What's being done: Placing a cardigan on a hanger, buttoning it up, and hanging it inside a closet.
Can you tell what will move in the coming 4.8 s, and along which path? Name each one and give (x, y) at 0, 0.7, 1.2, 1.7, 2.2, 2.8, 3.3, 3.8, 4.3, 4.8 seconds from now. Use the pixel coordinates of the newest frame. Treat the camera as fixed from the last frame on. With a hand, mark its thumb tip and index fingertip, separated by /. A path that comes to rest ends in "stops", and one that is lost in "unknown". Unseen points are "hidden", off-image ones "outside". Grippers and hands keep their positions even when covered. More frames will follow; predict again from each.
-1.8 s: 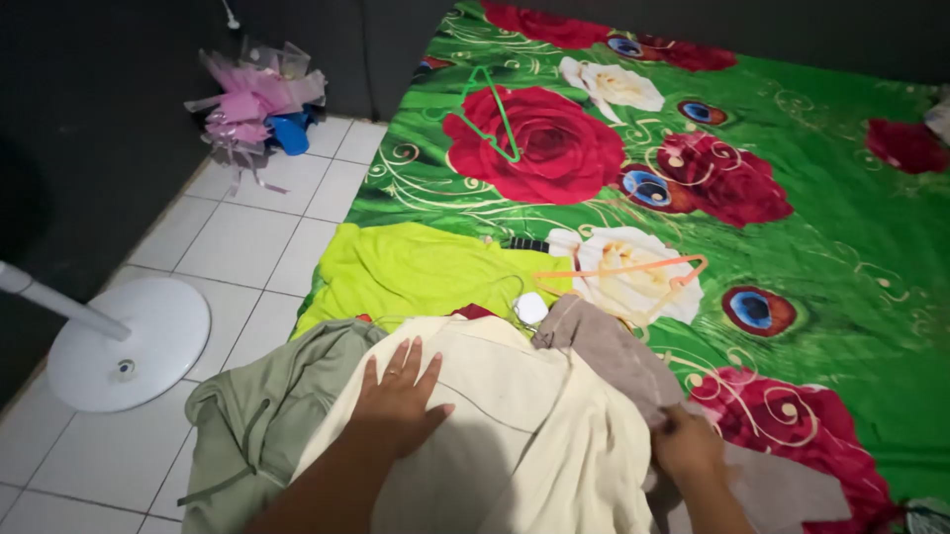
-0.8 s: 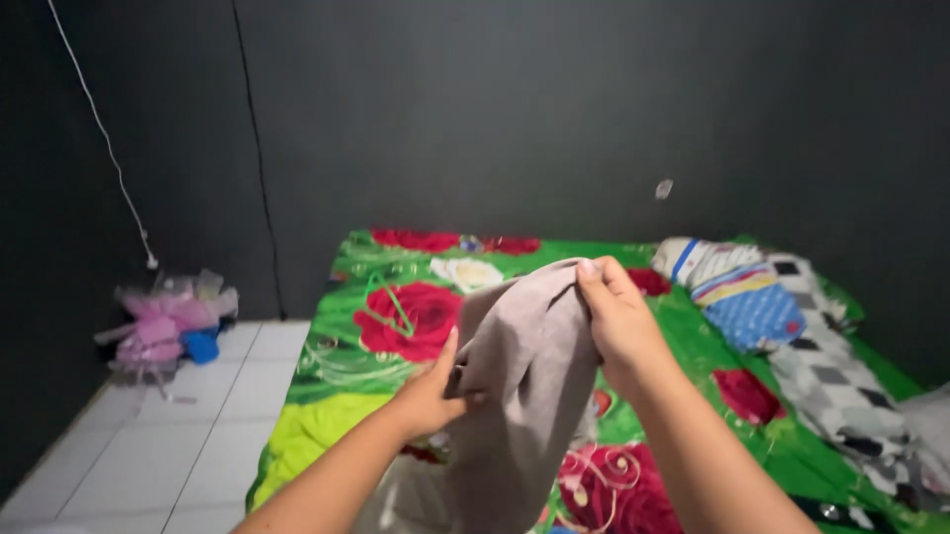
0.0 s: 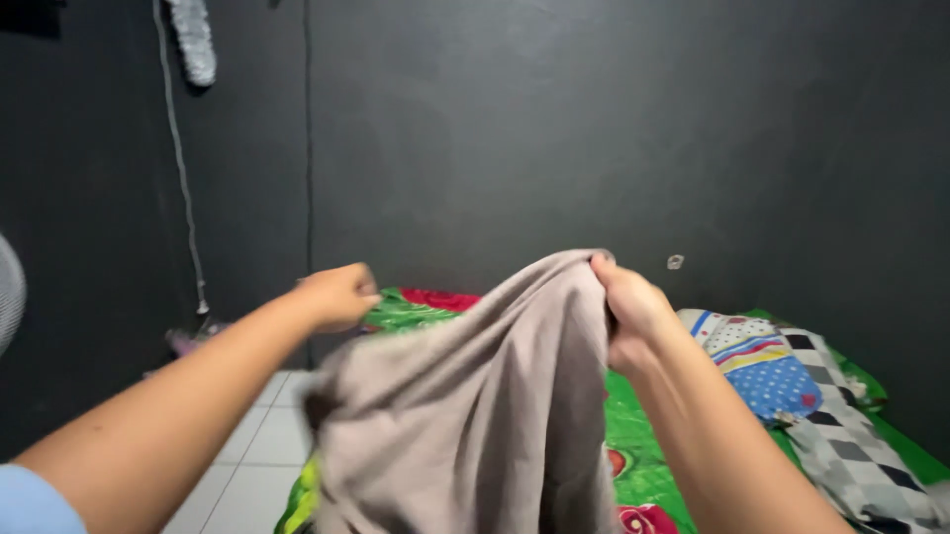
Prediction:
taupe cardigan with dark buttons: (482, 415) (526, 435) (437, 394) (483, 423) (499, 411) (419, 424) (496, 383) (509, 403) (486, 416) (466, 412)
left hand: (377, 300)/(366, 296) (435, 468)/(432, 475) (379, 261)/(401, 284) (719, 500)/(741, 494) (605, 417)/(627, 434) (339, 331)/(360, 343) (432, 484)/(429, 482) (462, 475)/(473, 487) (493, 271)/(504, 284) (386, 303)/(368, 314)
right hand: (595, 253)/(558, 269) (605, 237)/(601, 257) (589, 302)/(612, 297) (396, 392)/(411, 384) (405, 501)/(405, 490) (569, 328)/(545, 321) (524, 198)/(508, 179) (541, 226)/(556, 211) (524, 464)/(517, 431) (548, 336)/(523, 334)

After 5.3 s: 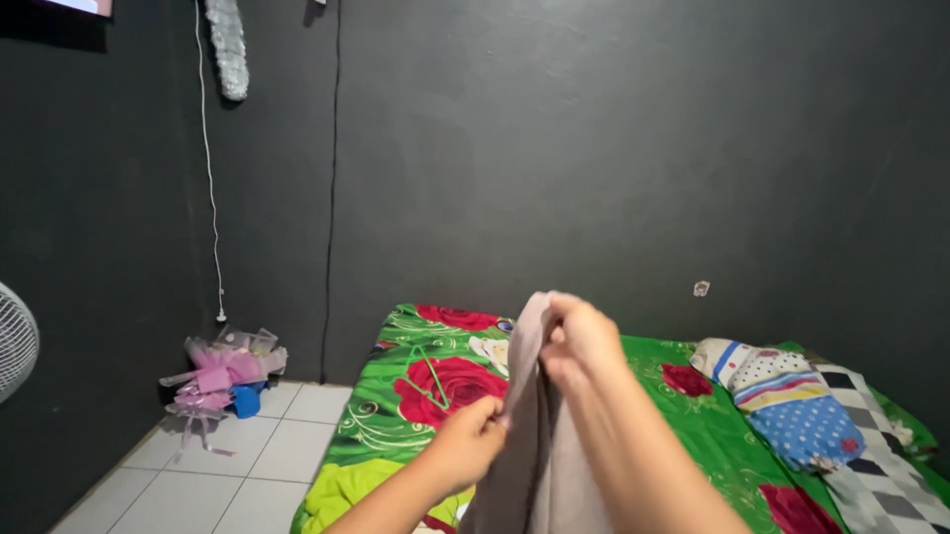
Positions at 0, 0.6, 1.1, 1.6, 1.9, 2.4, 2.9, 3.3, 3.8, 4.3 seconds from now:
taupe cardigan with dark buttons: (531, 438) (471, 411) (524, 415) (554, 413) (582, 421) (521, 435) (585, 417) (553, 439) (493, 417) (491, 443)
left hand: (508, 427)/(507, 424) (485, 283)/(505, 297) (491, 368)/(501, 384) (461, 356)/(492, 398) (469, 452)/(473, 481) (536, 324)/(565, 331) (606, 373)/(633, 385) (536, 356)/(562, 358) (368, 285)/(407, 292) (370, 315)/(385, 316)
right hand: (553, 297)/(553, 298) (526, 353)/(524, 326) (577, 296)/(563, 279) (685, 248)/(668, 238) (686, 243)/(668, 236) (616, 314)/(609, 296) (564, 371)/(523, 370) (563, 379)/(524, 381) (657, 330)/(631, 332) (742, 382)/(747, 397)

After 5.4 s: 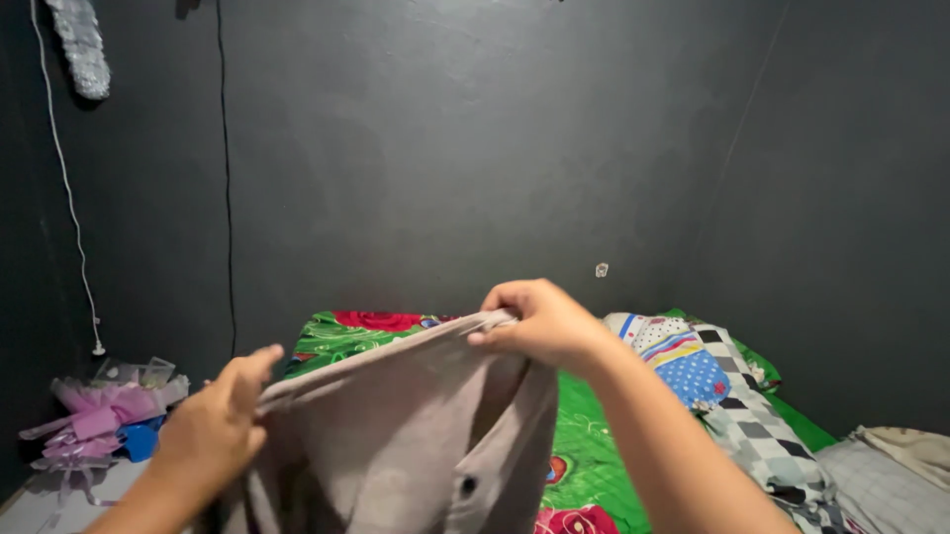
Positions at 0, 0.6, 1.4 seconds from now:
taupe cardigan with dark buttons: (408, 445) (356, 462) (361, 444)
left hand: (253, 409)/(277, 351) (215, 399)/(221, 338) (199, 341)/(214, 332)
right hand: (474, 343)/(485, 335) (524, 357)/(505, 332) (552, 342)/(540, 327)

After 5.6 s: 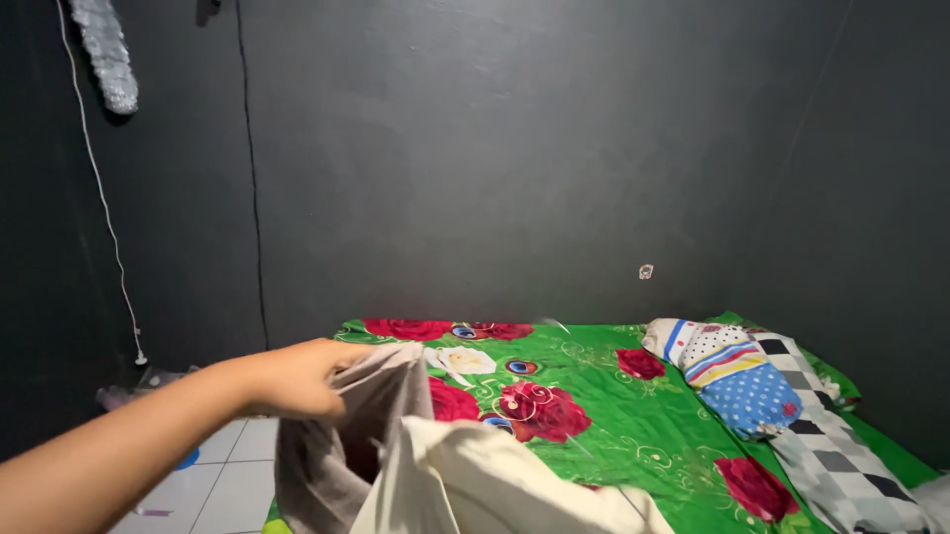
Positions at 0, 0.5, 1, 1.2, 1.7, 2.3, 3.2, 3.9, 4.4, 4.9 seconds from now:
taupe cardigan with dark buttons: (349, 438) (295, 440) (285, 457) (273, 451) (223, 423) (263, 422) (367, 411) (404, 395) (410, 418) (430, 410)
cream cardigan: hidden (441, 461) (444, 460) (440, 472) (382, 474) (377, 439) (408, 408) (403, 387) (448, 419) (439, 408)
thin wire hanger: hidden (477, 327) (445, 319) (435, 296) (355, 241) (324, 202) (374, 203) (395, 215) (484, 260) (507, 273)
left hand: (338, 416)/(405, 358) (443, 389)/(439, 369) (419, 356)/(430, 350) (394, 332)/(418, 336) (342, 265)/(355, 255) (309, 229)/(306, 220) (375, 235)/(373, 217) (302, 254)/(295, 257) (379, 327)/(383, 325) (301, 324)/(302, 309)

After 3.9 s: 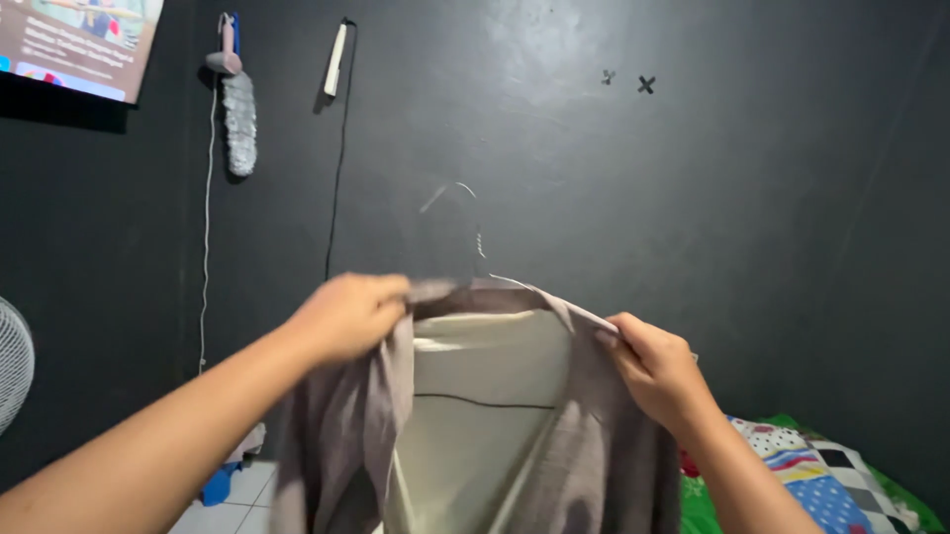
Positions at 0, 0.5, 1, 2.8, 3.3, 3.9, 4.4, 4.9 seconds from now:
taupe cardigan with dark buttons: (475, 423) (481, 441) (496, 439) (490, 424) (488, 428) (482, 503) (490, 502) (501, 450)
cream cardigan: (475, 415) (515, 447) (503, 440) (554, 406) (564, 403) (511, 473) (494, 472) (494, 442)
thin wire hanger: (482, 267) (555, 311) (571, 325) (648, 255) (651, 251) (547, 347) (543, 351) (550, 334)
left hand: (406, 291)/(397, 294) (462, 358)/(464, 358) (395, 350)/(395, 338) unknown
right hand: (601, 337)/(604, 333) (545, 281)/(530, 287) (551, 304)/(546, 317) (631, 218)/(618, 230) (633, 216)/(622, 228) (533, 318)/(525, 328) (532, 325)/(525, 332) (565, 327)/(567, 303)

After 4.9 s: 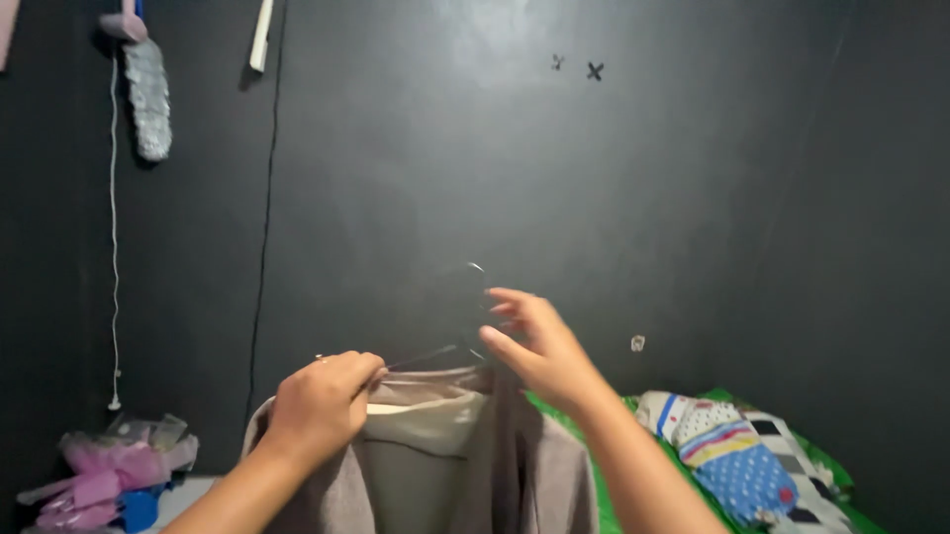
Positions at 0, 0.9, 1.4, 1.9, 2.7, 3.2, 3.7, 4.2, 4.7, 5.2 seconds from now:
taupe cardigan with dark buttons: (423, 467) (443, 444) (397, 465) (417, 456) (385, 508) outside outside outside outside outside
cream cardigan: (416, 460) (436, 429) (426, 448) (424, 418) (411, 389) outside outside outside outside outside
thin wire hanger: (475, 338) (472, 302) (489, 306) (475, 255) (461, 210) (413, 350) outside outside outside outside
left hand: (379, 379)/(381, 374) (364, 335)/(373, 331) (370, 335)/(391, 311) (358, 312)/(388, 274) outside/(411, 498) outside outside outside outside outside
right hand: (488, 331)/(492, 305) (652, 416)/(656, 395) (560, 422)/(540, 399) (546, 350)/(557, 346) (572, 330)/(582, 318) (577, 475)/(569, 441) outside outside outside outside

